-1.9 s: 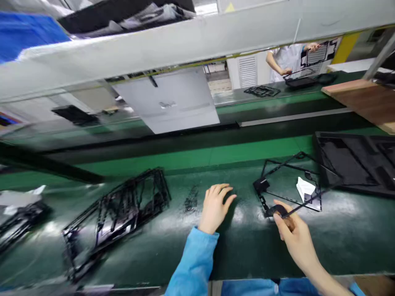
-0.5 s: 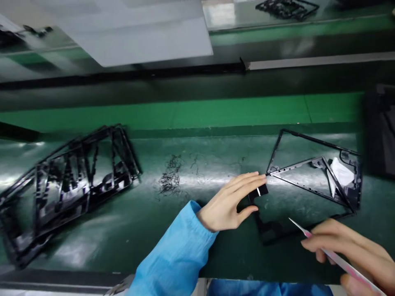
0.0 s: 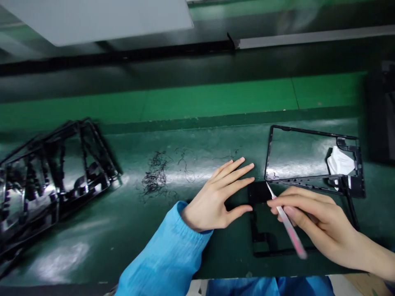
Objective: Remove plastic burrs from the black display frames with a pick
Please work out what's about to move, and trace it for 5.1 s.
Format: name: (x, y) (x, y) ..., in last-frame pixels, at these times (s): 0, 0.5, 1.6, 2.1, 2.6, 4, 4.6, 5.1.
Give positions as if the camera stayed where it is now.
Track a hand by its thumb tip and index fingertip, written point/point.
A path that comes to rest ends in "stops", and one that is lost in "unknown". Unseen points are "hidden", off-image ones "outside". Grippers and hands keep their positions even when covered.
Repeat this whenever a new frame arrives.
pink-handled metal pick: (286, 221) (279, 218) (282, 244) stops
right hand: (287, 212)/(269, 208) (265, 222)/(256, 223) (266, 240)/(264, 246) (266, 241)/(265, 246) (265, 240)/(264, 243) stops

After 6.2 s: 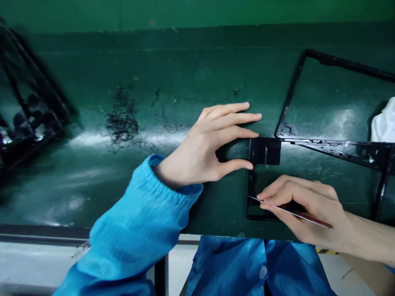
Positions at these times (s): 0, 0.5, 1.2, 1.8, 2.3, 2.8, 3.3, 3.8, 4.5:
black plastic display frame: (317, 182) (317, 182) (304, 178) (294, 175) (319, 182) stops

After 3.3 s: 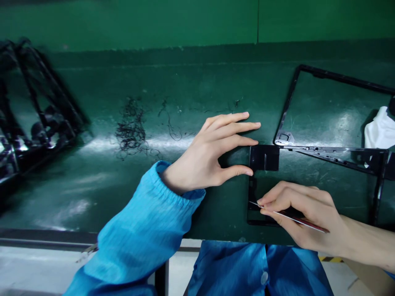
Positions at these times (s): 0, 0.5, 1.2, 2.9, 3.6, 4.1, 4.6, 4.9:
left hand: (258, 176)/(260, 147) (258, 177)/(259, 147) (257, 176)/(258, 146) (261, 154)/(255, 152) unknown
right hand: (269, 215)/(267, 220) (269, 213)/(266, 218) (269, 213)/(266, 217) outside unknown

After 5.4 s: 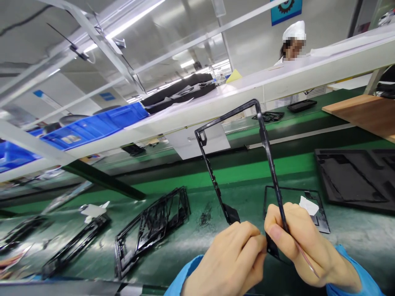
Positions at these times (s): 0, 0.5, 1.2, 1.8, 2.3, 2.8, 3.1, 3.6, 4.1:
black plastic display frame: (243, 179) (248, 177) (250, 173) (257, 169) (266, 165) (259, 168) (261, 168) (264, 169) (268, 184)
pink-handled metal pick: (305, 258) (302, 238) (299, 216) (301, 219) (311, 212) (306, 214) (316, 207) (320, 202) (293, 232)
left hand: (256, 246)/(266, 252) (245, 242)/(255, 256) (247, 242)/(254, 258) (242, 239)/(250, 231) (220, 221)/(226, 220) (242, 247)/(246, 247) (236, 227)/(240, 230) (216, 226)/(223, 236) (226, 222)/(223, 210)

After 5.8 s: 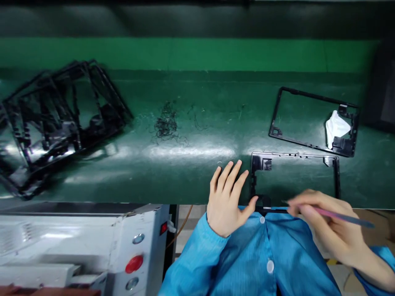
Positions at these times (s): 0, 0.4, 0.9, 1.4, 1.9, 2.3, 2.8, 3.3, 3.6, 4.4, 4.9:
pink-handled metal pick: (328, 214) (282, 189) (278, 191) (276, 189) stops
left hand: (254, 194)/(249, 172) (252, 196)/(251, 173) (250, 194)/(249, 174) (250, 190)/(249, 183) stops
right hand: (291, 205)/(282, 197) (265, 188)/(257, 186) (264, 191)/(255, 185) (264, 188)/(255, 184) stops

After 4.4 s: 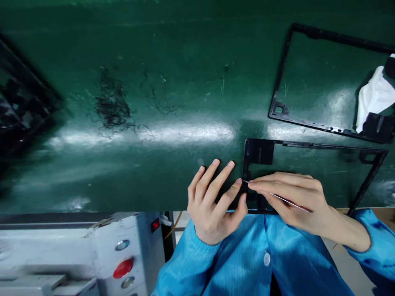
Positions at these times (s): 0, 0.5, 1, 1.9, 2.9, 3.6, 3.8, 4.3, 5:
pink-handled metal pick: (277, 197) (278, 197) (278, 196) (339, 164) (285, 156) stops
left hand: (241, 190)/(242, 183) (241, 190)/(242, 183) (240, 191)/(242, 184) (240, 189)/(242, 183) (243, 159)/(244, 163) stops
right hand: (263, 192)/(248, 189) (262, 192)/(249, 188) (262, 191)/(250, 187) (282, 163)/(278, 168) (265, 150)/(254, 146) (267, 149)/(254, 143) (266, 152)/(253, 146) stops

